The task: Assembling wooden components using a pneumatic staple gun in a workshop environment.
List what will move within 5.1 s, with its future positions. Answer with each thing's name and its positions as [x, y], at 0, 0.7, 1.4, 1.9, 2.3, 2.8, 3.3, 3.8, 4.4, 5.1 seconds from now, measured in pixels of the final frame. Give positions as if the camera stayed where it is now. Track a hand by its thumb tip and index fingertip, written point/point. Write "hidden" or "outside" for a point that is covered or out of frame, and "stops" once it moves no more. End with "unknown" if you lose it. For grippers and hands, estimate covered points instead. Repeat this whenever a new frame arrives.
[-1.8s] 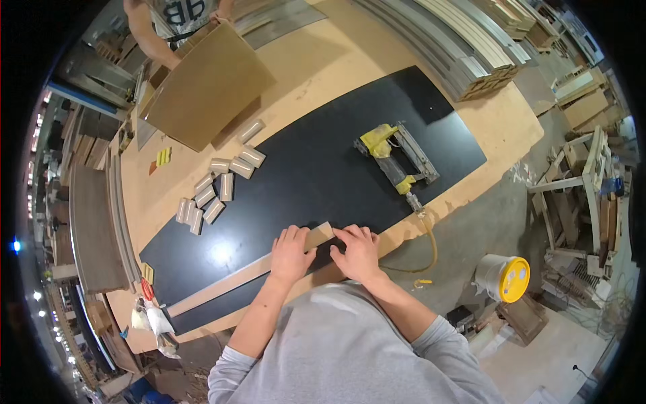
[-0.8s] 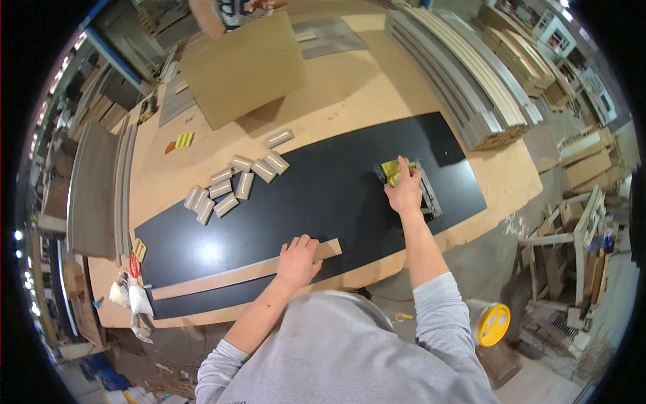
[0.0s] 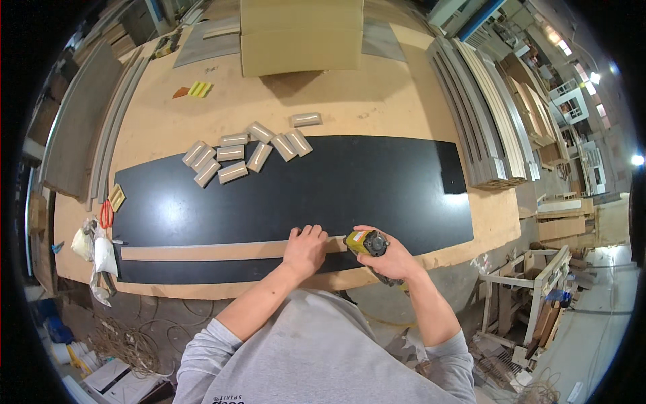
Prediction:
yellow pneumatic staple gun: [371, 249] [373, 258] [373, 270] [349, 263] [342, 268] [340, 268] [344, 271] [356, 251] [398, 218] [398, 218]
long grey-faced wooden strip: [235, 251] [234, 251] [232, 251] [232, 254] [235, 257] [235, 257] [234, 256] [229, 252] [225, 251] [123, 173]
left hand: [320, 252]/[322, 241] [320, 252]/[322, 240] [315, 256]/[314, 237] [316, 261]/[316, 242] [317, 265]/[313, 244] [318, 266]/[313, 248] [317, 264]/[313, 244] [315, 261]/[312, 237] [287, 269]/[281, 265] [139, 214]/[167, 177]
right hand: [358, 257]/[355, 229] [359, 269]/[356, 239] [359, 281]/[361, 247] [338, 275]/[338, 240] [332, 279]/[331, 243] [331, 277]/[331, 241] [335, 282]/[332, 247] [344, 261]/[349, 227] [325, 253]/[325, 229] [282, 280]/[278, 253]

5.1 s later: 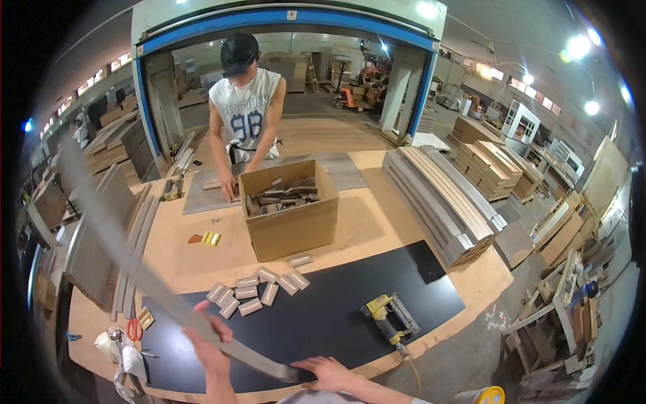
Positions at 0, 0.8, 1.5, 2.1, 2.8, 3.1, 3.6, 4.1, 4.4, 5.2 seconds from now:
yellow pneumatic staple gun: [391, 318] [395, 307] [399, 302] stops
long grey-faced wooden strip: [167, 300] [265, 357] [253, 361] [263, 366] [261, 370] [266, 369] [272, 368] stops
small rounded wooden block: [299, 280] [299, 280] [299, 280] [357, 316] [350, 352] [353, 353] [354, 353] hidden hidden hidden
left hand: [189, 329]/[206, 307] [265, 370]/[259, 352] [286, 370]/[278, 345] [277, 374]/[271, 355] [321, 371]/[317, 356] [330, 368]/[329, 353] stops
right hand: [304, 383]/[297, 364] [390, 328]/[395, 311] [303, 298]/[311, 279] [367, 328]/[368, 315] [354, 362]/[349, 346] [352, 365]/[347, 350] [350, 364]/[347, 350] [349, 364]/[346, 350] [348, 365]/[346, 350] [345, 363]/[347, 359]

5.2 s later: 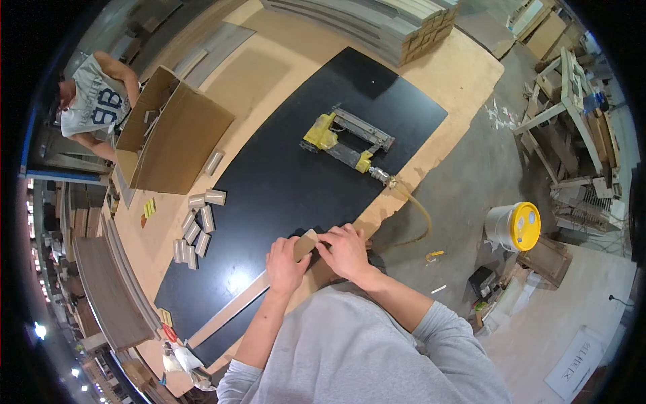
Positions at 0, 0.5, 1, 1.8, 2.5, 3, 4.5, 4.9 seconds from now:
yellow pneumatic staple gun: [345, 140] [345, 140] [355, 163] [340, 224] [345, 231] [333, 186] [320, 261] [323, 257]
left hand: [307, 258]/[297, 240] [310, 256]/[299, 239] [319, 252]/[308, 237] [323, 248]/[313, 233] [321, 248]/[312, 233] [311, 257]/[299, 243] [316, 263]/[301, 248] [315, 262]/[301, 247]
right hand: [320, 246]/[321, 239] [332, 168]/[331, 145] [345, 169]/[328, 125] [327, 243]/[314, 215] [330, 252]/[319, 220] [327, 204]/[315, 163] [315, 281]/[301, 247] [320, 278]/[308, 245]

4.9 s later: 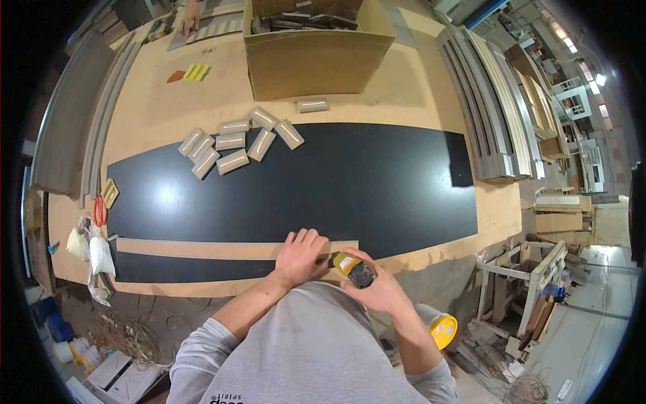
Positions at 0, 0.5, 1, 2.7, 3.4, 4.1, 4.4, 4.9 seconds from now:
yellow pneumatic staple gun: [353, 270] [399, 207] [408, 208] stops
long grey-faced wooden strip: [236, 249] [228, 253] [218, 252] [81, 216] [519, 70] outside [221, 5] [455, 43]
small rounded wooden block: hidden hidden [337, 242] [327, 276] hidden hidden hidden hidden
left hand: [325, 263]/[325, 243] [286, 256]/[280, 239] [262, 260]/[258, 261] [148, 304]/[179, 238] [493, 226]/[492, 203] [380, 201]/[373, 161] [384, 214]/[382, 189] [480, 228]/[485, 187]
right hand: [345, 286]/[348, 251] [386, 219]/[401, 188] [336, 256]/[331, 232] [325, 285]/[327, 261] [407, 252]/[416, 234] [392, 222]/[383, 204] [393, 231]/[384, 212] [404, 257]/[421, 234]

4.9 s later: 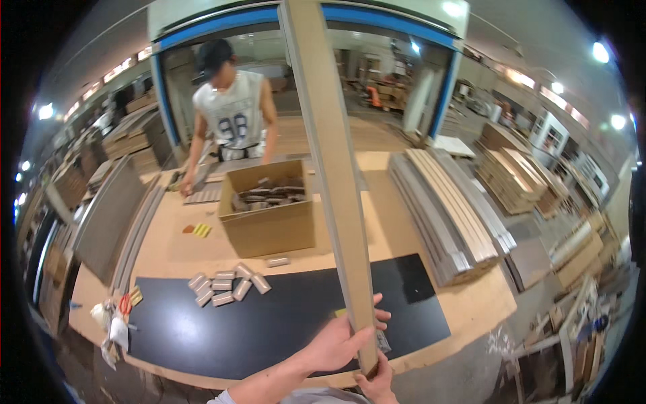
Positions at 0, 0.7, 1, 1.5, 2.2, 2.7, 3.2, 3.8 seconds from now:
long grey-faced wooden strip: [339, 192] [442, 206] [437, 197] [438, 192] [441, 196] stops
left hand: [373, 330]/[379, 297] [273, 359]/[265, 343] [272, 358]/[263, 343] [272, 361]/[262, 346] [272, 360]/[263, 345] [274, 359]/[266, 344] stops
right hand: [354, 370]/[372, 350] [450, 274]/[461, 259] [448, 254]/[456, 241] [453, 249]/[460, 239] [460, 259]/[466, 252] [463, 265]/[472, 256] [465, 267]/[478, 257] [451, 277]/[463, 267]

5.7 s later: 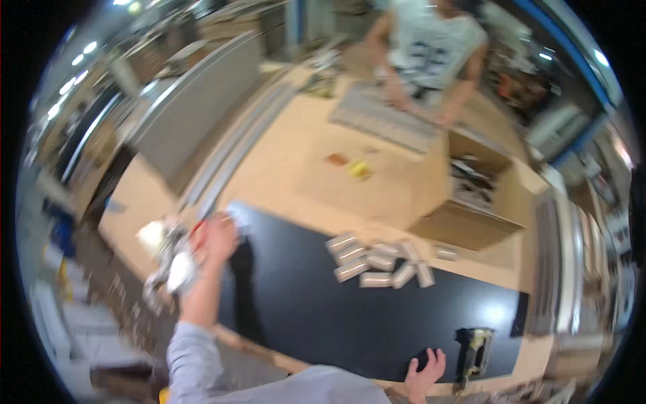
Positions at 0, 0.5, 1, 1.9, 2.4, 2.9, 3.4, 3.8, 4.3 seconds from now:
yellow pneumatic staple gun: [474, 351] [474, 351] [474, 351] [474, 351] [488, 333] stops
long grey-faced wooden strip: [242, 149] [249, 193] [260, 242] [337, 340] [347, 341] [330, 341] [351, 345] [345, 348] [341, 341]
small rounded wooden block: [425, 275] [425, 275] [425, 275] [425, 275] [425, 275] [425, 275] [452, 341] [448, 366] [451, 358]
left hand: [257, 219]/[252, 211] [260, 160]/[262, 163] [271, 314]/[276, 306] [328, 337]/[327, 347] [347, 351]/[355, 335] [368, 359]/[377, 342] [390, 349]/[388, 344] [412, 353]/[414, 347] [385, 352]/[396, 339]
right hand: [413, 363]/[430, 352] [401, 358]/[416, 349] [325, 312]/[325, 295] [414, 354]/[423, 337] [472, 343]/[483, 332] [404, 284]/[418, 269] [437, 350]/[446, 335] [427, 367]/[439, 354] [442, 362]/[449, 350]

